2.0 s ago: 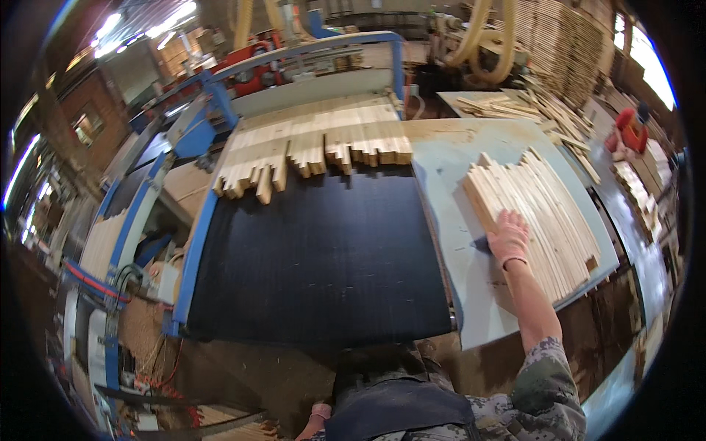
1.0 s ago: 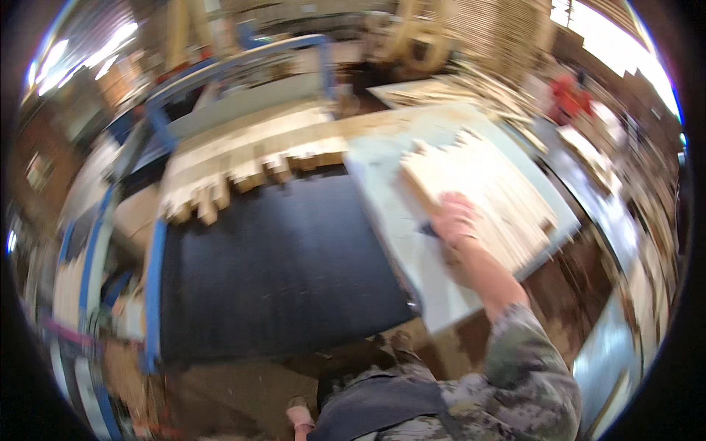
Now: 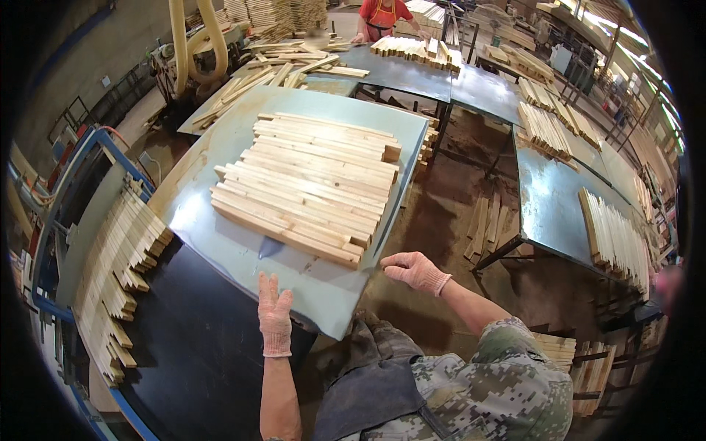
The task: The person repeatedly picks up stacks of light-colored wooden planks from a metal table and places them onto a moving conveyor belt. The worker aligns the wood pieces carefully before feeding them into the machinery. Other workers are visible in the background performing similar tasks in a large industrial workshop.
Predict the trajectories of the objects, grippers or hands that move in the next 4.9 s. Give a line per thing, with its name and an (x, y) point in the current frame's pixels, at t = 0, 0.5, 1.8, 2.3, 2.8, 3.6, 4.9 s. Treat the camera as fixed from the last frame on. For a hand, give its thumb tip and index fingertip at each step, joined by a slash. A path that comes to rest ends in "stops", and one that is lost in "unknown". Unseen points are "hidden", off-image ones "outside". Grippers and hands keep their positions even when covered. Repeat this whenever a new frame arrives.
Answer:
stack of light wooden planks: (309, 185) (309, 185) (311, 190) (271, 214) (179, 349) (145, 377) hidden
left hand: (287, 294)/(266, 273) (292, 263)/(265, 250) (299, 252)/(273, 240) (270, 260)/(234, 263) (185, 393)/(162, 391) (137, 417)/(128, 416) (425, 275)/(422, 278)
right hand: (388, 271)/(384, 263) (369, 161)/(371, 148) (342, 129)/(344, 131) (319, 150)/(336, 155) (212, 299)/(222, 291) (212, 395)/(217, 392) (507, 293)/(508, 299)

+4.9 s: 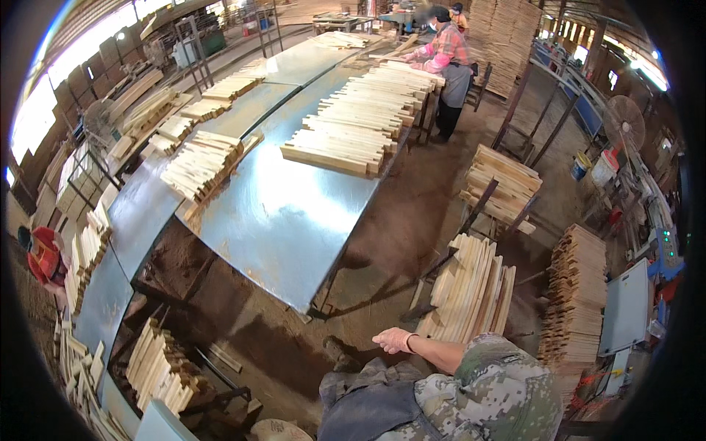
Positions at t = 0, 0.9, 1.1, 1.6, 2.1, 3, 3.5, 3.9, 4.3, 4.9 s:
stack of light wooden planks: (336, 143) (336, 143) (336, 143) (353, 134) (331, 155) (328, 153) (316, 179) (261, 252) (223, 389) outside
left hand: (328, 415)/(330, 420) (308, 209)/(300, 209) (350, 166)/(340, 154) (371, 141)/(362, 132) (299, 196)/(289, 204) (302, 180)/(297, 189) (297, 218)/(299, 221) (263, 309)/(256, 306) outside outside
right hand: (373, 340)/(381, 341) (400, 197)/(409, 199) (407, 156)/(417, 156) (412, 132)/(417, 126) (404, 154)/(403, 151) (358, 130)/(361, 135) (351, 154)/(350, 160) (296, 183)/(292, 188) (195, 299)/(193, 307) (182, 427)/(184, 428)

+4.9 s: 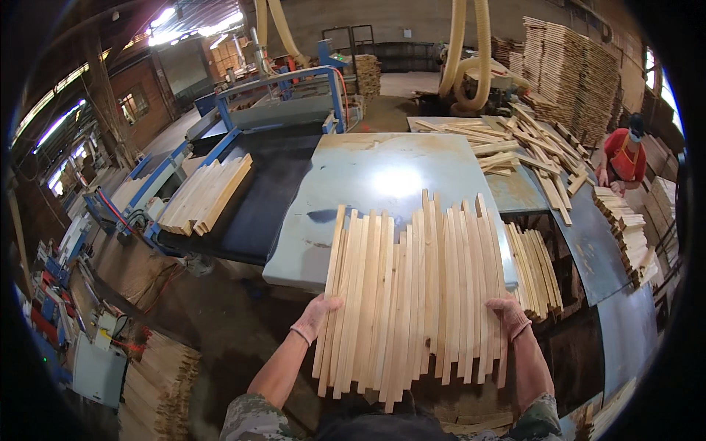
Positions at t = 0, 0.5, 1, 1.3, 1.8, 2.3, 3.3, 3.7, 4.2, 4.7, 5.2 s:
stack of light wooden planks: (410, 295) (395, 262) (331, 233) (303, 226) (294, 220) (274, 221) (282, 222) (285, 227) (301, 144) stops
small bundle of wooden planks: hidden hidden hidden hidden hidden (307, 199) (328, 197) (328, 197) (331, 200) stops
left hand: (340, 302)/(348, 297) (342, 236)/(330, 233) (283, 217)/(264, 208) (251, 211)/(236, 203) (242, 210)/(230, 201) (283, 217)/(280, 201) (285, 212)/(283, 199) (285, 213)/(283, 199) (180, 210)/(163, 200) (159, 213)/(149, 205) (208, 284)/(213, 291)
right hand: (489, 302)/(486, 295) (467, 252)/(464, 253) (379, 220)/(381, 221) (332, 208)/(335, 211) (302, 198)/(328, 187) (302, 192)/(317, 179) (296, 202)/(307, 201) (303, 195)/(313, 186) (332, 217)/(344, 195) (332, 215)/(346, 195) (330, 211)/(344, 195)

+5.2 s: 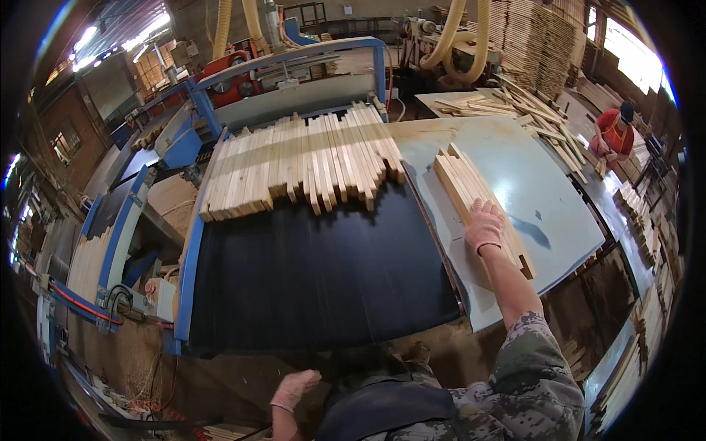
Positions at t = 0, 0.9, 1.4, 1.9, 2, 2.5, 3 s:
left hand: (306, 374)/(313, 377) (331, 408)/(322, 400) (347, 381)/(345, 382) (390, 359)/(386, 365) (407, 358)/(403, 364) (475, 331)/(466, 338) (549, 307)/(537, 309)
right hand: (472, 222)/(479, 199) (476, 221)/(483, 200) (420, 366)/(407, 352) (483, 408)/(481, 413) (486, 412)/(483, 416) (513, 405)/(507, 408) (532, 396)/(531, 397)

